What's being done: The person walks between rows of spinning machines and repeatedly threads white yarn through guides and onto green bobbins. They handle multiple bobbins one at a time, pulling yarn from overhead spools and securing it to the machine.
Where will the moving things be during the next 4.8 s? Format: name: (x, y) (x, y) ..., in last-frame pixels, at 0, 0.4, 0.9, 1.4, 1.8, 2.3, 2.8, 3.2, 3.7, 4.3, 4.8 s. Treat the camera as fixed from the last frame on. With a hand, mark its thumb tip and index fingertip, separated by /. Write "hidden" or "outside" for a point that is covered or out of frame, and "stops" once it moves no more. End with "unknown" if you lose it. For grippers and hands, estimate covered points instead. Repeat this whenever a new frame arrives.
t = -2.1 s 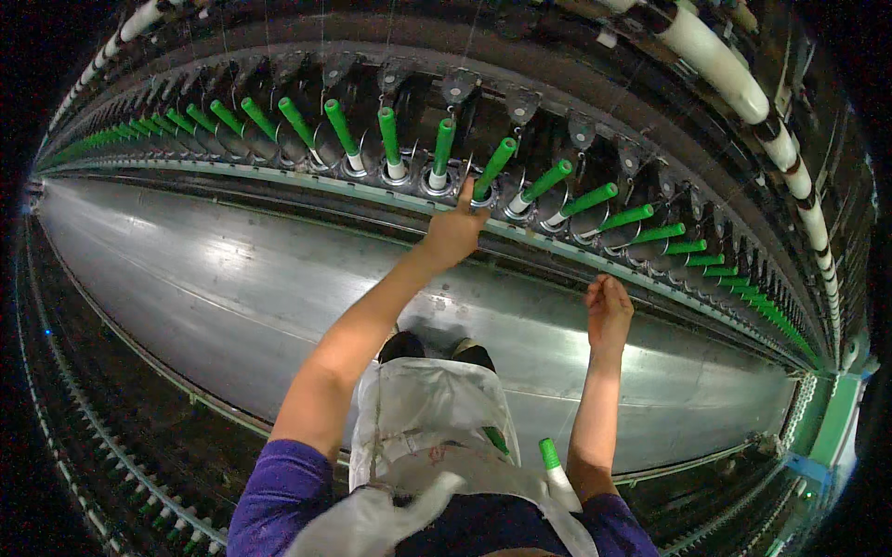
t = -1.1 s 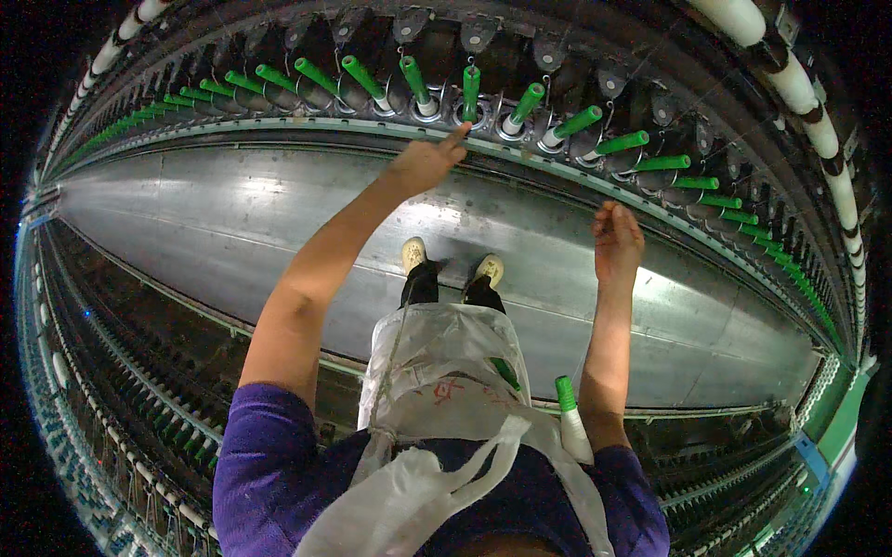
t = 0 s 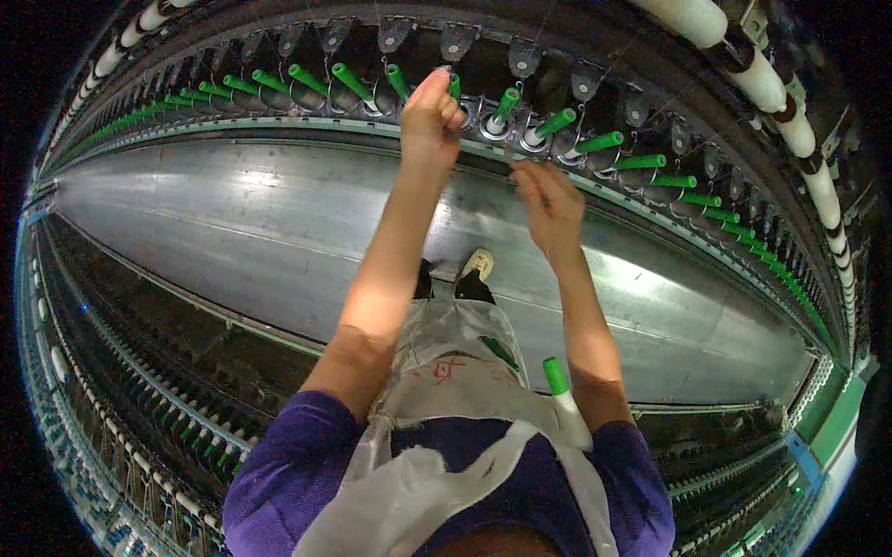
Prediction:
green bobbin with white yarn: (566, 404) (566, 422) (516, 420) (498, 409) (515, 428) (543, 366) (185, 341) (99, 231) (112, 228) hidden hidden
left hand: (446, 90)/(447, 98) (450, 121)/(455, 115) (465, 156)/(453, 124) (399, 170)/(404, 171) (425, 182)/(429, 183) (356, 211)/(365, 213) (169, 314)/(178, 304) (97, 252)/(99, 243) (119, 288)/(121, 287) (86, 267)/(88, 266) (85, 249)/(87, 248)
right hand: (528, 176)/(523, 168) (558, 190)/(553, 176) (470, 86)/(463, 75) (439, 125)/(438, 126) outside outside (216, 254)/(214, 248) (105, 259)/(92, 249) (108, 223)/(115, 219) (106, 225)/(109, 218) (90, 216)/(90, 214)

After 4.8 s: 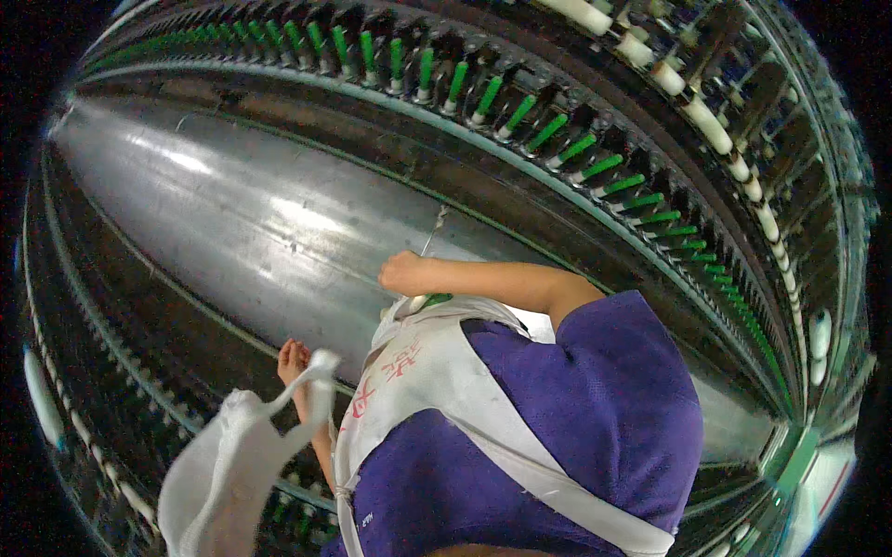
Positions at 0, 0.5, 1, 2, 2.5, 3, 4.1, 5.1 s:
green bobbin with white yarn: hidden hidden hidden (256, 540) (273, 485) (307, 453) (336, 491) (308, 467)
left hand: (292, 343)/(290, 338) (307, 326)/(308, 323) (299, 467)/(307, 465) (243, 542)/(251, 552) (268, 498)/(268, 478) (312, 449)/(290, 475) (360, 521)/(328, 508) (312, 457)/(281, 475)
right hand: (400, 286)/(401, 281) (404, 252)/(401, 250) (344, 298)/(333, 302) (235, 411)/(235, 426) (268, 482)/(272, 492) (285, 443)/(283, 440) (305, 445)/(302, 435) (276, 453)/(272, 446)

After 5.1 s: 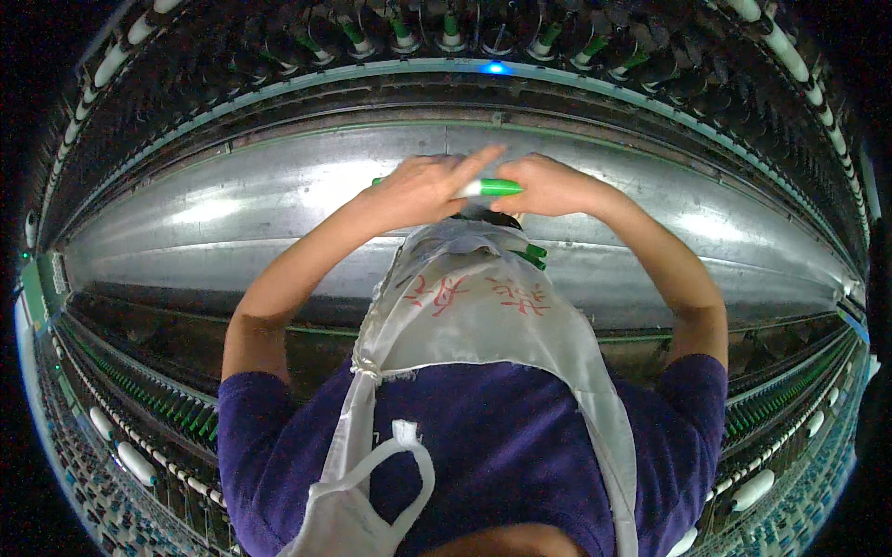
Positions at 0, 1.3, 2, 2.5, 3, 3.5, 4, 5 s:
green bobbin with white yarn: (449, 188) (279, 156) (344, 95) (505, 24) (495, 40) stops
white segmented clearer roller: hidden hidden hidden hidden hidden outside (416, 75) outside
left hand: (450, 195)/(489, 143) (250, 137)/(257, 139) (327, 100)/(321, 78) (516, 17)/(502, 2) (513, 61)/(499, 38) outside (402, 81)/(427, 41) outside
right hand: (502, 210)/(513, 195) (501, 75)/(512, 38) (517, 50)/(519, 39) outside outside (502, 10)/(505, 7) outside (422, 249)/(391, 247)

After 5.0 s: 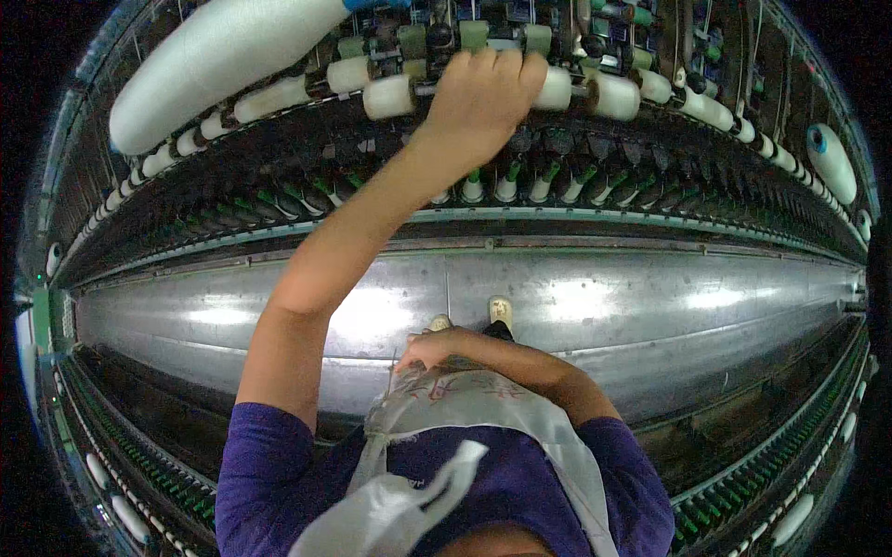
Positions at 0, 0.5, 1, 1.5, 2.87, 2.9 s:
white segmented clearer roller: (502, 86) (500, 66) stops
twisted white cord: hidden hidden (563, 223) (491, 160) (479, 155) (478, 154)
left hand: (495, 100)/(529, 68) (504, 116)/(538, 85) (467, 230)/(465, 204) (457, 226)/(455, 205) (435, 284)/(435, 267) (432, 296)/(433, 279)
right hand: (424, 369)/(397, 367) (457, 337)/(453, 333) (604, 102)/(596, 85) (506, 7)/(507, 2) (493, 14)/(496, 18) (490, 13)/(495, 17)

